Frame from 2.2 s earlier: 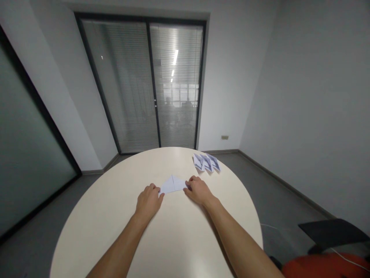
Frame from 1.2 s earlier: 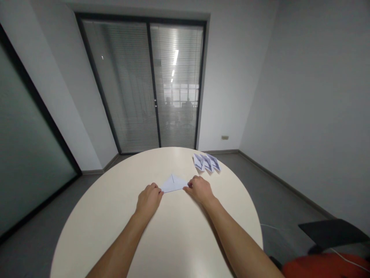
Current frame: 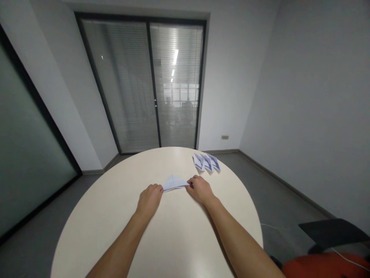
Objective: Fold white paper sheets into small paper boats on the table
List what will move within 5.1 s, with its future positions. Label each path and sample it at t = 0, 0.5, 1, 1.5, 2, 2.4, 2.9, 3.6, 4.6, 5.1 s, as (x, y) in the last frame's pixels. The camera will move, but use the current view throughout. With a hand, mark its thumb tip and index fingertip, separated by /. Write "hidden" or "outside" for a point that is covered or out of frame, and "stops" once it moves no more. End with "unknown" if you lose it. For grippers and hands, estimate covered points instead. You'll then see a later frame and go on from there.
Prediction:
folded white paper sheet: (174, 183) (175, 183) (176, 184) (177, 185) (172, 187) (172, 186) (174, 187) (177, 194) stops
left hand: (162, 190)/(161, 193) (162, 189)/(162, 193) (161, 188)/(162, 187) (166, 192)/(167, 184) (164, 192)/(161, 180) (167, 193)/(167, 181) (168, 195)/(171, 188) (173, 200)/(175, 194) (172, 202)/(175, 197) (172, 201)/(175, 197)
right hand: (187, 185)/(188, 186) (191, 182)/(186, 180) (191, 178)/(187, 175) (189, 177)/(182, 172) (179, 183)/(175, 183) (176, 189)/(172, 189) (177, 196)/(172, 196) (176, 205)/(174, 185) (177, 209)/(175, 189) (178, 204)/(176, 192)

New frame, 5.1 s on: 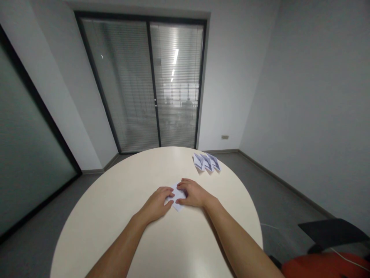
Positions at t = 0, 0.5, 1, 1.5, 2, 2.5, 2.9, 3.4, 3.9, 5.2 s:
left hand: (171, 201)/(175, 197) (172, 202)/(175, 197) (171, 202)/(175, 197) (172, 207)/(175, 199) (174, 206)/(175, 199) (172, 204)/(173, 196) (171, 203)/(171, 196) (170, 194)/(172, 195) stops
right hand: (177, 204)/(176, 192) (176, 206)/(176, 185) (176, 206)/(175, 187) (178, 208)/(176, 193) (178, 203)/(176, 190) (177, 209)/(174, 186) (177, 210)/(179, 194) (178, 198)/(178, 196) (179, 192)/(180, 193) (180, 192)/(175, 190)

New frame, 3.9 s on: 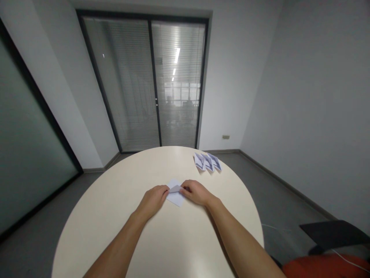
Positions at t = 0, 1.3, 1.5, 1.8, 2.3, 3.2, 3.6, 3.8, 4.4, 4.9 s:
folded white paper sheet: (176, 193) (178, 197) (178, 198) (179, 196) (180, 196) (181, 197) (181, 198) (181, 198) (181, 199) (177, 204)
left hand: (168, 192)/(171, 193) (169, 194)/(175, 190) (170, 194)/(176, 191) (172, 196)/(176, 192) (170, 199)/(179, 196) (172, 201)/(179, 199) (172, 202)/(178, 201) (172, 202)/(178, 201) (172, 196)/(177, 194) (172, 191)/(174, 191)
right hand: (180, 191)/(181, 192) (181, 191)/(176, 189) (179, 193)/(175, 189) (181, 191)/(178, 187) (188, 185)/(185, 185) (186, 187)/(188, 186) (186, 187)/(188, 187) (185, 189)/(188, 187) (185, 183)/(184, 182) (178, 188)/(177, 181)

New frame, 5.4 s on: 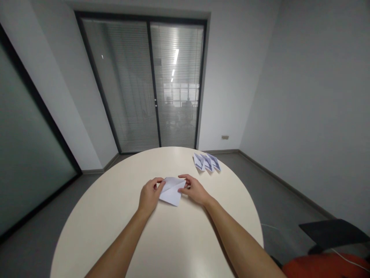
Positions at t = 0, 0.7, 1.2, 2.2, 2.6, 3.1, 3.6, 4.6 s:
left hand: (164, 182)/(164, 181) (164, 193)/(170, 190) (167, 198)/(172, 195) (170, 193)/(172, 193) (169, 195)/(173, 186) (168, 196)/(174, 184) (169, 195)/(175, 189) (171, 197)/(176, 191)
right hand: (179, 191)/(178, 178) (185, 189)/(179, 189) (184, 197)/(179, 196) (181, 189)/(180, 192) (180, 188)/(181, 191) (181, 190)/(181, 189) (180, 191)/(172, 188) (180, 195)/(178, 194)

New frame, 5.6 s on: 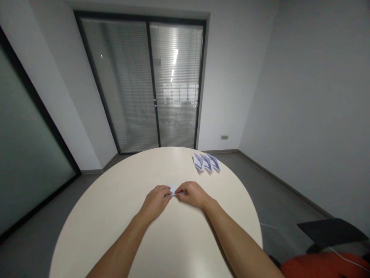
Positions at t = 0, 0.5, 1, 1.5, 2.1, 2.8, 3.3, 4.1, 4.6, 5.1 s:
left hand: (171, 196)/(173, 195) (169, 191)/(172, 192) (168, 189)/(170, 189) (168, 189)/(170, 189) (171, 190)/(174, 191) (169, 191)/(172, 192) (172, 192)/(174, 194) (171, 192)/(173, 187) (167, 187)/(162, 174) (167, 192)/(173, 185)
right hand: (179, 195)/(174, 194) (178, 192)/(177, 191) (178, 190)/(179, 190) (177, 194)/(183, 192) (178, 190)/(176, 191) (183, 190)/(180, 190) (177, 194)/(174, 194) (177, 192)/(174, 193) (179, 189)/(175, 186) (182, 187)/(177, 183)

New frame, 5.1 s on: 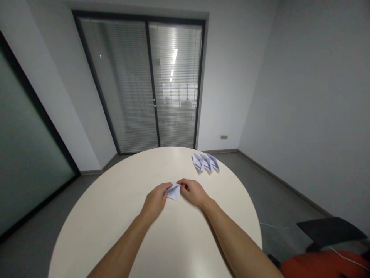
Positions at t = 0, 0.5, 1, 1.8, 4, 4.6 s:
left hand: (166, 192)/(172, 185) (169, 197)/(175, 190) (169, 196)/(171, 190) (168, 196)/(171, 191) (169, 196)/(170, 194) (168, 195)/(167, 183)
right hand: (182, 187)/(177, 183) (178, 188)/(177, 188) (176, 196)/(174, 188) (176, 198)/(173, 188) (177, 197)/(174, 194) (178, 197)/(173, 180)

